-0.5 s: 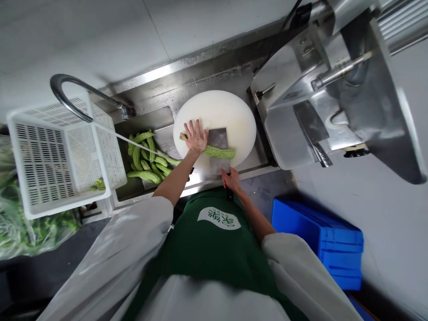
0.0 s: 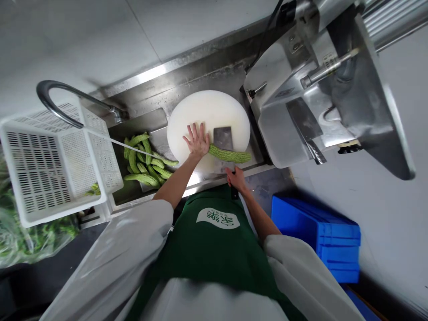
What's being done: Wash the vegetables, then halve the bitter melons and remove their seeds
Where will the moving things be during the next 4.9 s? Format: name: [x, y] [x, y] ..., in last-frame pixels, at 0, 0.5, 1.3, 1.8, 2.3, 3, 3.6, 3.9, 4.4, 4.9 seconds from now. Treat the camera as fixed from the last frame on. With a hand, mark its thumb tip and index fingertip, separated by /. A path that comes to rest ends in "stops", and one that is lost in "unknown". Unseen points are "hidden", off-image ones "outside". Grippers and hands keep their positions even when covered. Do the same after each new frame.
steel cleaver with black handle: [224, 144] [216, 146] [203, 147] [200, 144] [178, 144] [217, 139] stops
green bitter melon piece: [219, 152] [217, 154] [216, 154] [217, 152] [217, 143] [182, 152] [191, 158] [189, 154] [186, 150] [184, 151]
left hand: [208, 135]/[201, 124] [202, 133]/[195, 124] [192, 131]/[187, 120] [232, 164]/[238, 150] [238, 157]/[242, 142] [205, 156]/[202, 155] [218, 172]/[215, 160] [213, 165]/[215, 158] [210, 160]/[206, 146] [205, 158]/[203, 149]
right hand: [226, 169]/[232, 174] [218, 172]/[224, 176] [205, 171]/[207, 175] [204, 171]/[204, 175] [190, 168]/[190, 171] [230, 155]/[233, 156] [228, 153]/[231, 153] stops

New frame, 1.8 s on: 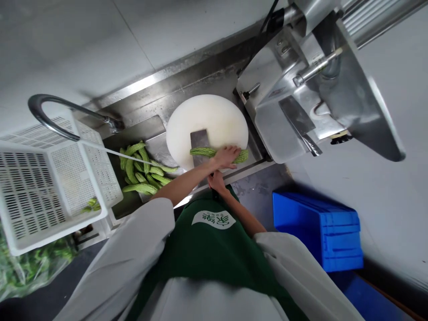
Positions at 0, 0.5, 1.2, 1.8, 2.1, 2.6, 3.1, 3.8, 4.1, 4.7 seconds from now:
steel cleaver with black handle: [201, 147] [178, 146] [221, 136] [225, 136] [228, 135] [236, 136] [234, 133] [249, 119] [247, 111] [237, 119]
green bitter melon piece: [219, 153] [218, 145] [185, 157] [193, 162] [190, 158] [187, 154] [185, 155] [185, 158] [185, 159] [193, 154]
left hand: [235, 164]/[239, 150] [240, 156]/[242, 141] [207, 159]/[204, 158] [221, 173]/[217, 162] [216, 167]/[216, 160] [213, 162]/[207, 148] [207, 160]/[204, 152] [201, 146]/[202, 142] [203, 147]/[199, 145] [199, 145]/[202, 142]
right hand: [207, 174]/[207, 178] [194, 172]/[194, 175] [232, 155]/[235, 156] [230, 153]/[232, 153] [230, 153]/[232, 153] [230, 152]/[231, 152] [230, 152]/[232, 152] [240, 138]/[238, 138] [243, 129]/[241, 126] [232, 129]/[231, 128]

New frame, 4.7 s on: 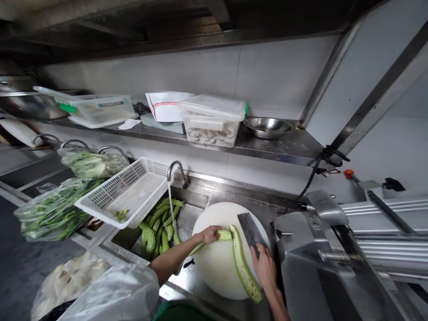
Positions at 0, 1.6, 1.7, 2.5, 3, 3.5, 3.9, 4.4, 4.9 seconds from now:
steel cleaver with black handle: [252, 234] [243, 232] stops
green bitter melon piece: [209, 238] [225, 228] [225, 227] [229, 223] [232, 223] [233, 224] [234, 224] [229, 226] [214, 227]
left hand: [219, 235]/[222, 235] [225, 230]/[224, 233] [225, 231]/[225, 235] [223, 232]/[228, 231] [222, 232]/[221, 237] [222, 236]/[219, 239] [216, 236]/[218, 238] [213, 238]/[210, 238] [199, 246]/[202, 243]
right hand: [252, 246]/[252, 245] [240, 227]/[238, 227] [241, 226]/[239, 226] [243, 224]/[241, 223] [249, 222]/[248, 223] [252, 220]/[252, 222] [253, 221]/[254, 224] [249, 221]/[250, 224] [238, 221]/[239, 222]

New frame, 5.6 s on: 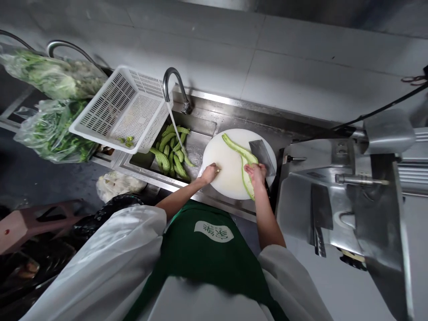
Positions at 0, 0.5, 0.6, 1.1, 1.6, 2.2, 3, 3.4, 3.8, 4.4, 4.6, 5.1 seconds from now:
green bitter melon piece: [241, 151] [226, 150] stops
green bitter melon piece: [247, 179] [246, 170] [246, 171] [253, 178] [242, 165] [232, 171] [225, 167] [227, 165] [229, 162] [225, 161] stops
left hand: [219, 173]/[221, 172] [220, 173]/[221, 175] [221, 173]/[221, 173] [150, 195]/[145, 199] [128, 194]/[126, 198] [238, 161]/[241, 156] [230, 154]/[234, 154] [229, 147]/[233, 148] [233, 141]/[237, 144] [226, 135]/[230, 138] stops
right hand: [250, 161]/[255, 163] [246, 171]/[248, 171] [245, 173]/[249, 170] [251, 172]/[253, 173] [241, 160]/[242, 163] [236, 158]/[231, 159] [226, 158]/[226, 165] [225, 160]/[225, 163] [227, 158]/[226, 163] [223, 162]/[224, 163] [222, 163]/[221, 166] [220, 166]/[221, 165]

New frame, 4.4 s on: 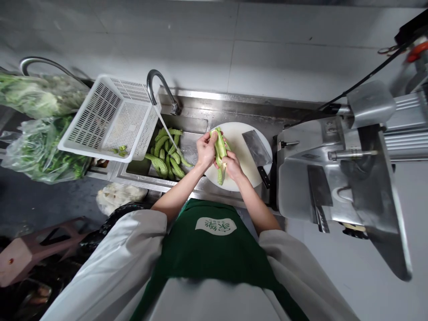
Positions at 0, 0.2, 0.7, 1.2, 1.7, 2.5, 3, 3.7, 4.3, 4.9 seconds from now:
green bitter melon piece: [221, 155] [219, 155] [218, 156] [216, 155] [212, 156] [216, 161] [215, 161] [211, 155] [209, 150] [207, 148]
left hand: [218, 129]/[222, 132] [219, 128]/[223, 133] [219, 127]/[222, 132] [214, 125]/[217, 131] [202, 120]/[206, 128] [212, 143]/[210, 145] [219, 146]/[218, 156] [211, 133]/[213, 145] [206, 127]/[209, 139] [203, 125]/[207, 137]
right hand: [218, 157]/[219, 157] [217, 157]/[217, 161] [216, 161]/[218, 160] [214, 163]/[216, 162] [212, 164]/[211, 169] [211, 164]/[212, 165] [211, 171]/[212, 168] [210, 167]/[212, 169] [210, 171]/[209, 174] [209, 173]/[210, 173]

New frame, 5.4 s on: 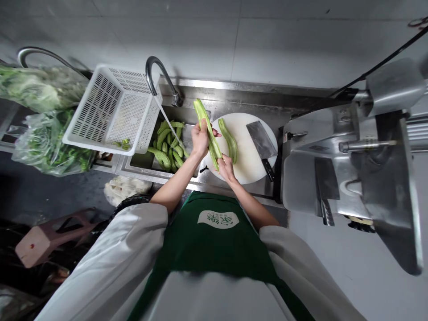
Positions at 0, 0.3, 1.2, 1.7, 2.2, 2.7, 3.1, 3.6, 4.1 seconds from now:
green bitter melon piece: [209, 135] [209, 134] [165, 153] [78, 232] outside outside outside [21, 306] [192, 173]
left hand: [204, 112]/[210, 126] [204, 110]/[208, 123] [141, 132]/[154, 142] [20, 245]/[57, 235] outside outside outside [16, 306]/[17, 304] [185, 170]/[183, 162]
right hand: [216, 159]/[217, 162] [213, 159]/[213, 160] [190, 179]/[192, 176] [130, 215]/[127, 211] [62, 275]/[62, 272] [44, 300]/[41, 302] unknown

